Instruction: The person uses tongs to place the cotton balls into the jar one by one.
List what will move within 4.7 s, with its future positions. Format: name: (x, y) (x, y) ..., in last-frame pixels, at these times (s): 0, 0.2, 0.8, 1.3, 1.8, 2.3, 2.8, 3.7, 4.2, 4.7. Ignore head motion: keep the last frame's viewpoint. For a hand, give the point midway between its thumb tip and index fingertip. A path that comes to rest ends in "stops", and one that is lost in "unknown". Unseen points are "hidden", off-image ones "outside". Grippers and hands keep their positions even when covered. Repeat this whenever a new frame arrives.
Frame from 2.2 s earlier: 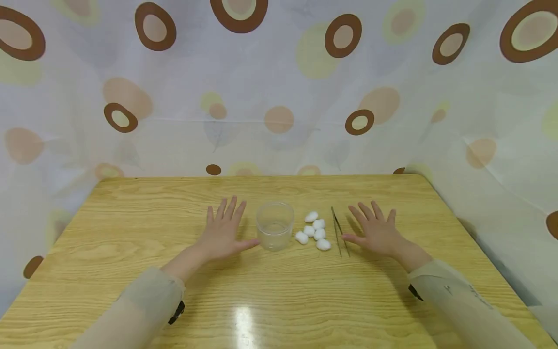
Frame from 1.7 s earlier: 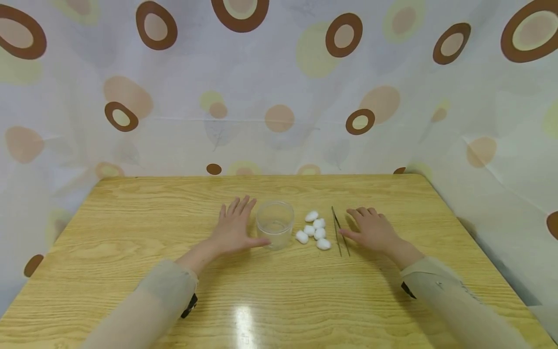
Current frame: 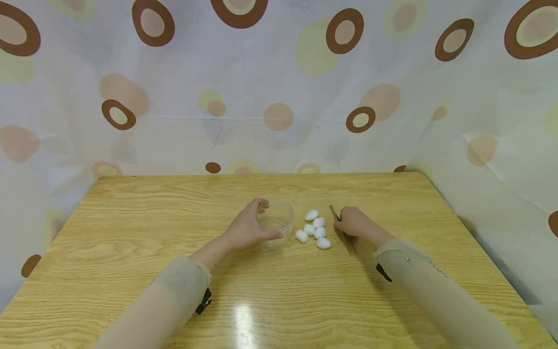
metal tweezers: (341, 227) (343, 228) (353, 209) (356, 204) (355, 204) (353, 202) (341, 202) (341, 200) (349, 194) (342, 186)
white cotton ball: (311, 215) (311, 215) (311, 215) (311, 215) (311, 215) (311, 215) (311, 215) (312, 210) (316, 201) (307, 192)
right hand: (343, 225) (345, 223) (352, 205) (357, 198) (356, 199) (352, 198) (338, 199) (346, 195) (351, 189) (344, 180)

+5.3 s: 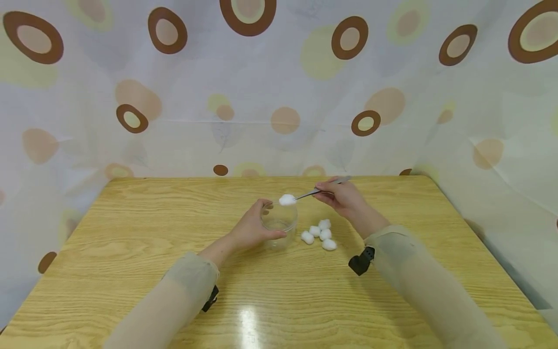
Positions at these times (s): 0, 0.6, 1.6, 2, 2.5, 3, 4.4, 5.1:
metal tweezers: (322, 189) (314, 194) (354, 199) (355, 207) (351, 209) (350, 210) (359, 203) (347, 199)
white cotton ball: (287, 200) (275, 219) stops
white cotton ball: (324, 224) (324, 224) (324, 224) (324, 224) (324, 224) (324, 223) (328, 210) (316, 206)
right hand: (325, 185) (318, 189) (352, 194) (353, 202) (348, 205) (349, 204) (360, 199) (347, 193)

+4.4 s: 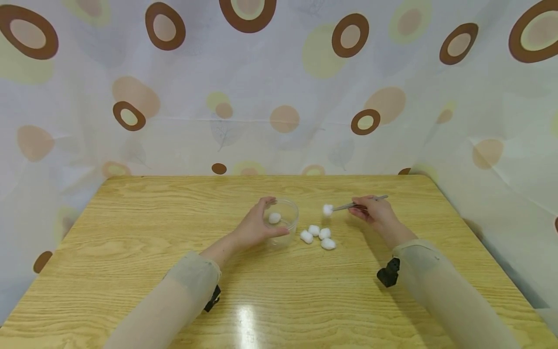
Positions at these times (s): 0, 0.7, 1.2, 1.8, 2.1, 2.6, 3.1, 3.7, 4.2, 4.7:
metal tweezers: (358, 203) (347, 198) (340, 197) (318, 194) (316, 195) (315, 194) (341, 195) (349, 206) (343, 210) (336, 212)
white cotton ball: (328, 209) (315, 205) (309, 203) (287, 203) (284, 205) (283, 223) stops
right hand: (360, 198) (347, 193) (340, 191) (318, 189) (318, 190) (317, 190) (342, 189) (348, 201) (340, 207) (336, 209)

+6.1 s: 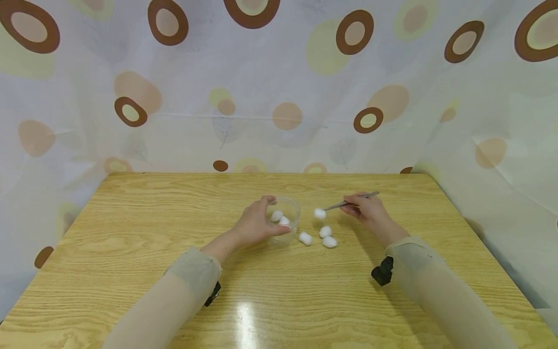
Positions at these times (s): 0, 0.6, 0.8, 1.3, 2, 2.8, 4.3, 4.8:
metal tweezers: (351, 202) (349, 189) (342, 187) (327, 190) (319, 190) (343, 200) (331, 215) (341, 210)
white cotton ball: (320, 213) (316, 199) (309, 199) (296, 202) (296, 228) stops
white cotton ball: (305, 238) (305, 238) (305, 238) (305, 238) (305, 238) (305, 238) (306, 234) (313, 226)
right hand: (354, 197) (349, 183) (343, 182) (329, 185) (322, 186) (343, 195) (331, 212) (340, 205)

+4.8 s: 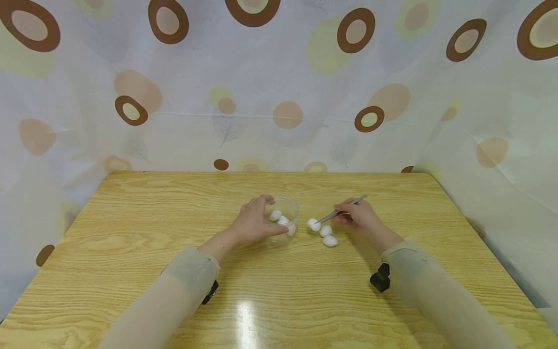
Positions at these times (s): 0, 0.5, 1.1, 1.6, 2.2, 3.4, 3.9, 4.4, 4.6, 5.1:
metal tweezers: (342, 209) (346, 200) (347, 190) (332, 188) (325, 189) (353, 201) (352, 210) (349, 211) (349, 212) (353, 208)
white cotton ball: (314, 225) (316, 211) (318, 199) (302, 200) (283, 234) stops
right hand: (341, 205) (348, 196) (345, 185) (332, 184) (325, 185) (350, 197) (350, 206) (347, 207) (348, 208) (351, 204)

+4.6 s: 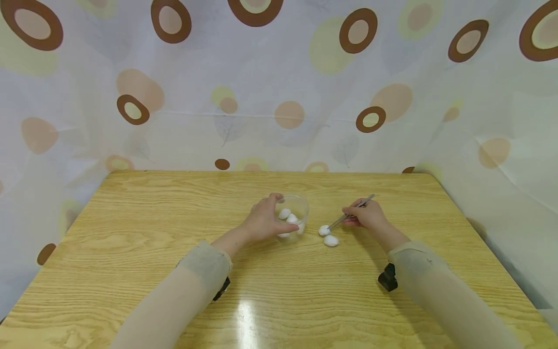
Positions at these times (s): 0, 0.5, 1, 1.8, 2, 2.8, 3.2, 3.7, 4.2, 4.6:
metal tweezers: (350, 212) (354, 208) (357, 205) (361, 193) (359, 190) (335, 188) (331, 192) (324, 193) (338, 193) (352, 198)
white cotton ball: (324, 231) (325, 223) (327, 216) (328, 199) (326, 196) (302, 200) (297, 204) (286, 223) stops
right hand: (349, 208) (352, 204) (357, 200) (363, 190) (358, 185) (336, 184) (331, 187) (326, 188) (339, 188) (353, 194)

